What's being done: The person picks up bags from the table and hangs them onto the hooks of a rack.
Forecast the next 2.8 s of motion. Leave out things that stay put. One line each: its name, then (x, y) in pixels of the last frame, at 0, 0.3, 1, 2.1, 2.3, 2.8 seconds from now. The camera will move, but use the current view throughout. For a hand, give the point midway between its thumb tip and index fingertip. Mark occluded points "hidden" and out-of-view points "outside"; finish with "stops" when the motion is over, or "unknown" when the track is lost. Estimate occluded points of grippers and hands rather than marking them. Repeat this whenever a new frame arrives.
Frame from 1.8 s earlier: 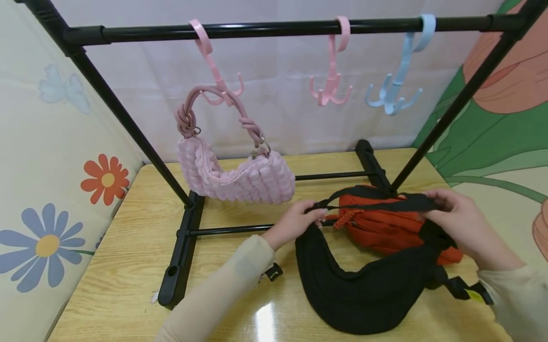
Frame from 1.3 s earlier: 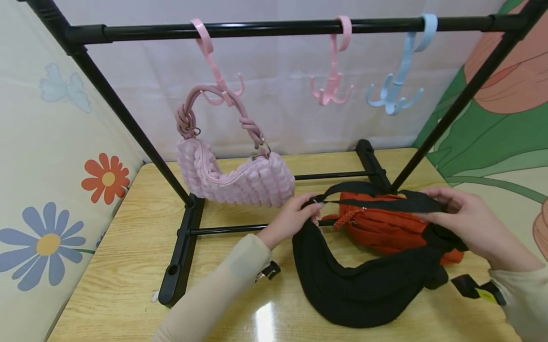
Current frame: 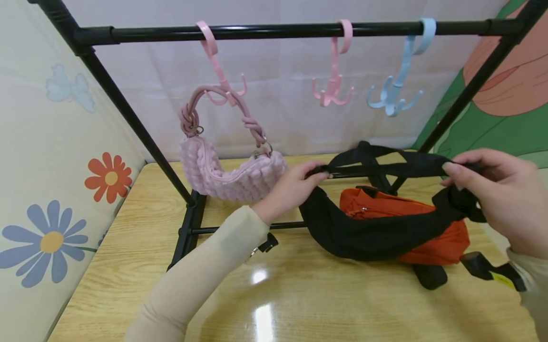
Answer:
black crescent shoulder bag: (375, 237) (376, 229) (366, 213) (351, 193) (347, 193) (340, 188)
left hand: (333, 168) (333, 155) (324, 142) (318, 110) (315, 105) (310, 100)
right hand: (452, 166) (457, 153) (441, 128) (420, 88) (411, 82) (400, 68)

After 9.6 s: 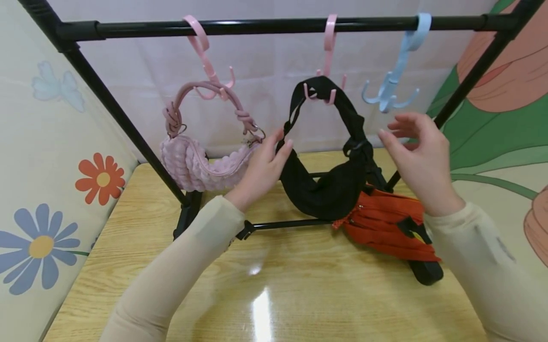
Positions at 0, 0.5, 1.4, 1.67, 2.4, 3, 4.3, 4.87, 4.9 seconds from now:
orange waist bag: (390, 225) (390, 225) (390, 225) (390, 225) (390, 225) (390, 225) (390, 225) (410, 222) (409, 222)
left hand: (290, 132) (290, 141) (300, 166) (302, 174) (314, 194) (331, 207) (356, 214) (366, 210) (366, 210)
right hand: (390, 121) (397, 132) (404, 155) (408, 160) (410, 167) (410, 175) (408, 196) (405, 204) (405, 205)

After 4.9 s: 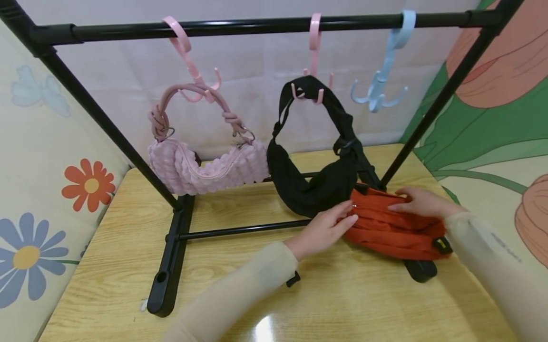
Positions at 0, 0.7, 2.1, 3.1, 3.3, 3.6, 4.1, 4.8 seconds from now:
orange waist bag: (395, 225) (399, 226) (410, 240) (405, 245) (405, 242) (402, 231) (407, 226) (400, 209)
left hand: (359, 209) (367, 203) (380, 185) (395, 171) (396, 164) (397, 156) (395, 150) (384, 138)
right hand: (398, 203) (402, 204) (421, 176) (439, 159) (442, 161) (451, 166) (465, 156) (459, 128)

